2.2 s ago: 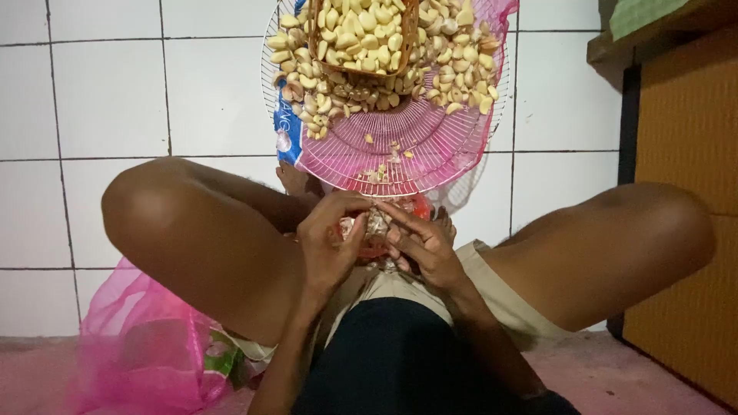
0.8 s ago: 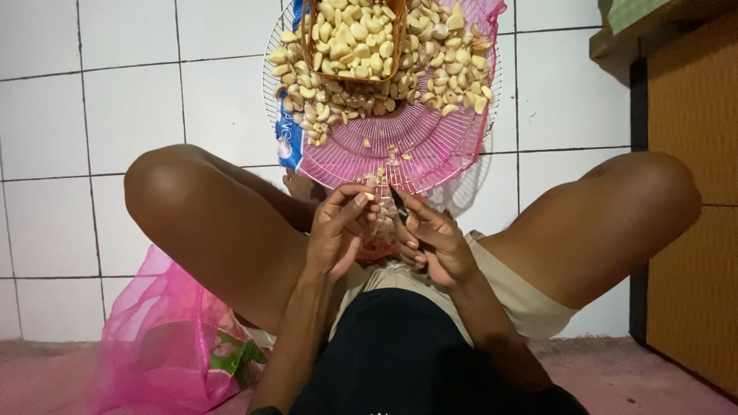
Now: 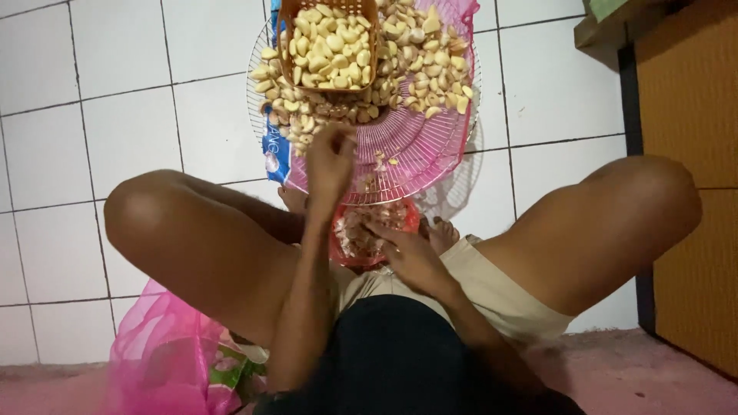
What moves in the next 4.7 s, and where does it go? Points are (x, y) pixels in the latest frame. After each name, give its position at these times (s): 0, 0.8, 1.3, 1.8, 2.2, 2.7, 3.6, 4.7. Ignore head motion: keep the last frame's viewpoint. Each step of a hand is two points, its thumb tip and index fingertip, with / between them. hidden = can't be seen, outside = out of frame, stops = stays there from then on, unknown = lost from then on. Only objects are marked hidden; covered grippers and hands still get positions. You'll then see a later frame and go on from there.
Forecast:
slim garlic clove: hidden hidden hidden (348, 152) (352, 155) (341, 214) (347, 228) (350, 220)
left hand: (358, 142)/(361, 135) (385, 153)/(389, 149) (332, 75)/(328, 66) (355, 159)/(351, 152) (357, 160)/(356, 152) (346, 219)/(338, 205) (351, 230)/(345, 217) (342, 220)/(342, 210)
right hand: (382, 249)/(367, 231) (387, 253)/(373, 241) (385, 254)/(368, 236) (382, 253)/(365, 237) (377, 248)/(360, 232) (365, 241)/(353, 216) (356, 245)/(350, 222) (370, 235)/(365, 214)

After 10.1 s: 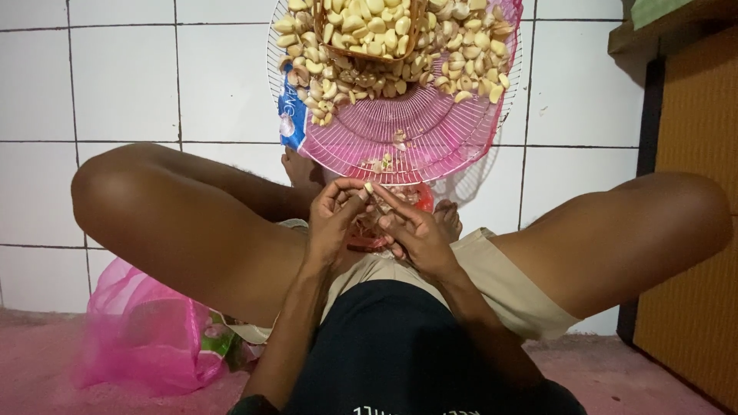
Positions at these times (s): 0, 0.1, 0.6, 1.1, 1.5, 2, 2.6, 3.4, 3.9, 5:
small dark knife: (382, 201) (380, 199) (397, 195) (397, 200) (397, 203) (390, 200) (379, 214) (392, 199) (409, 191) (418, 177)
slim garlic clove: (369, 188) (368, 189) (367, 191) (372, 203) (373, 206) hidden hidden hidden hidden hidden
left hand: (364, 194)/(362, 183) (365, 194)/(362, 185) (364, 194)/(364, 186) (373, 207)/(373, 199) (372, 209)/(374, 202) (336, 43)/(330, 14) (383, 156)/(392, 149) (375, 147)/(379, 138) (373, 169)/(378, 164) (299, 96)/(304, 86)
right hand: (384, 222)/(379, 186) (385, 219)/(377, 187) (401, 209)/(393, 178) (399, 215)/(391, 180) (402, 215)/(391, 185) (394, 215)/(382, 185) (386, 225)/(369, 207) (399, 220)/(391, 196) (406, 212)/(401, 172) (415, 194)/(416, 164)

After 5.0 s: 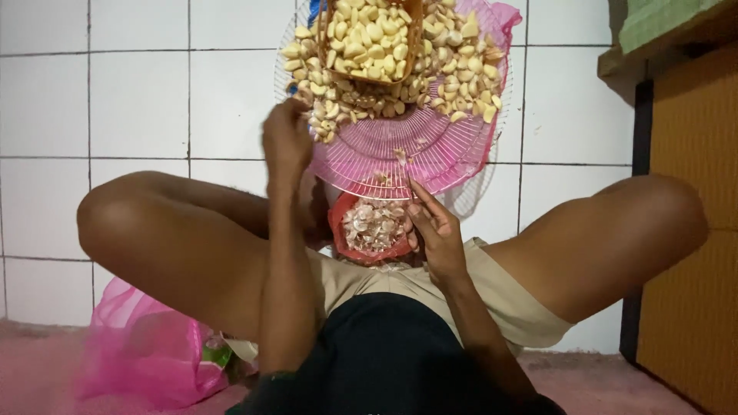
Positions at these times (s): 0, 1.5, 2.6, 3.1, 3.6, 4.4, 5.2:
small dark knife: (415, 194) (428, 189) (444, 186) (446, 188) (443, 188) (438, 189) (426, 193)
garlic skin scraps: (384, 178) (399, 155) hidden hidden hidden hidden hidden
left hand: (303, 118)/(308, 109) (407, 159)/(416, 143) (424, 149)/(423, 133) (408, 162)/(415, 156) (378, 251)/(374, 222) (396, 240)/(393, 237) (384, 232)/(383, 218)
right hand: (413, 210)/(413, 181) (422, 201)/(427, 173) (439, 199)/(445, 171) (439, 198)/(447, 172) (436, 198)/(443, 170) (433, 197)/(438, 171) (423, 203)/(425, 174)

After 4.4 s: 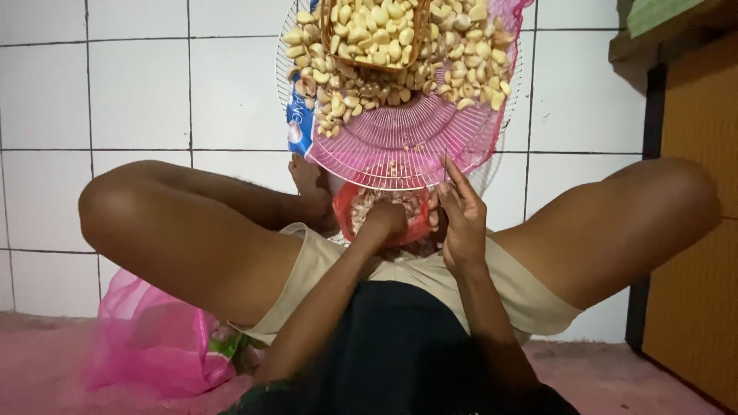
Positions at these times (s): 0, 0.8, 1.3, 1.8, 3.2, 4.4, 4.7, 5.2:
small dark knife: (447, 176) (436, 181) (432, 182) (439, 173) (435, 170) (434, 170) (437, 170) (428, 177)
left hand: (402, 229)/(398, 226) (390, 221)/(389, 207) (393, 244)/(396, 219) (396, 241)/(392, 228) (375, 136)/(359, 104) (373, 127)/(365, 115) (378, 133)/(368, 119) (369, 162)/(373, 135)
right hand: (443, 185)/(448, 158) (432, 191)/(435, 162) (430, 194)/(433, 166) (435, 187)/(440, 159) (428, 181)/(432, 153) (428, 183)/(434, 152) (429, 182)/(435, 153) (426, 188)/(429, 159)

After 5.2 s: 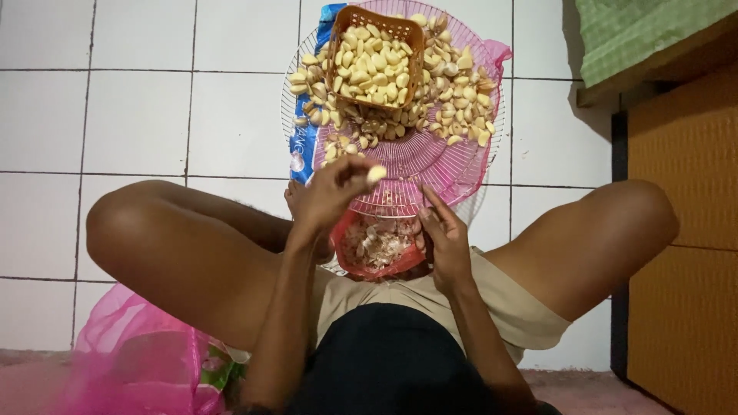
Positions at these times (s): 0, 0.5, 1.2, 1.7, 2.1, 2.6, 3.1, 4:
small dark knife: (426, 202) (399, 232) (384, 238) (385, 238) (388, 235) (395, 232) (409, 228) (397, 243)
plump garlic clove: (376, 174) (376, 224) (373, 228) (373, 232) (376, 233) (383, 230) (382, 230) (380, 236)
left hand: (372, 187)/(376, 163) (379, 231)/(372, 215) (380, 233)/(372, 220) (379, 236)/(372, 223) (383, 236)/(376, 223) (389, 241)/(381, 219) (385, 234)/(382, 218) (384, 243)/(376, 231)
right hand: (424, 212)/(426, 186) (402, 249)/(393, 222) (388, 256)/(383, 223) (391, 255)/(384, 227) (393, 253)/(387, 228) (401, 249)/(395, 224) (411, 242)/(409, 218) (401, 259)/(395, 227)

